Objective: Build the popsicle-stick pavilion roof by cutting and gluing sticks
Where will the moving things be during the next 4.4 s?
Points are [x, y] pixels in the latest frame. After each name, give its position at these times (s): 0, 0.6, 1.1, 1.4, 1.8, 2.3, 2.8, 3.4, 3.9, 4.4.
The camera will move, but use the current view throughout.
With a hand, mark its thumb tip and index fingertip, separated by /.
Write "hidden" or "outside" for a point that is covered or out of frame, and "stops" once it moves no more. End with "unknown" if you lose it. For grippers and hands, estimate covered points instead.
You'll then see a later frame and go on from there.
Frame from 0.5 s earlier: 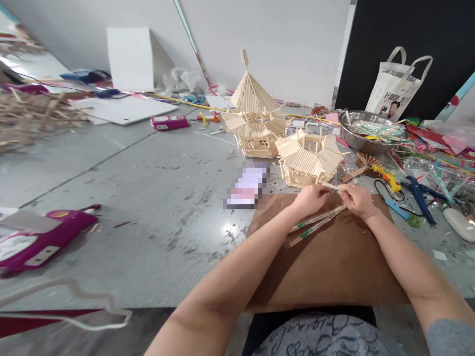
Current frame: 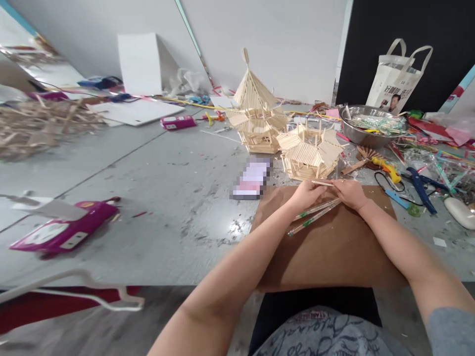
thin wooden stick: [321, 183] [300, 188] [301, 204] [301, 206] [302, 209] [301, 210] [302, 210] [306, 208] [305, 210] [306, 214]
thin wooden stick: [326, 184] [355, 188] [354, 188] [354, 188] [354, 188] [354, 188] [354, 188] [354, 188] [354, 188] hidden
blue-handled cutter: [420, 184] [420, 184] [420, 184] [420, 184] [420, 182] [419, 182] [427, 174] [382, 163] [353, 174] [353, 186]
left hand: [325, 187]/[331, 187] [290, 171]/[292, 178] [307, 174]/[311, 183] [314, 180]/[319, 181] [319, 186]/[325, 188] [320, 187]/[324, 187] [322, 186]/[325, 188] [328, 191]/[328, 185] [317, 177]/[329, 192] [320, 183]/[321, 191]
right hand: [331, 187]/[330, 184] [344, 183]/[343, 176] [404, 174]/[404, 168] [407, 175]/[409, 170] [418, 187]/[424, 184] [417, 186]/[424, 183] [425, 181]/[431, 175] [392, 159]/[393, 156] [358, 181]/[351, 176] [359, 199]/[348, 187]

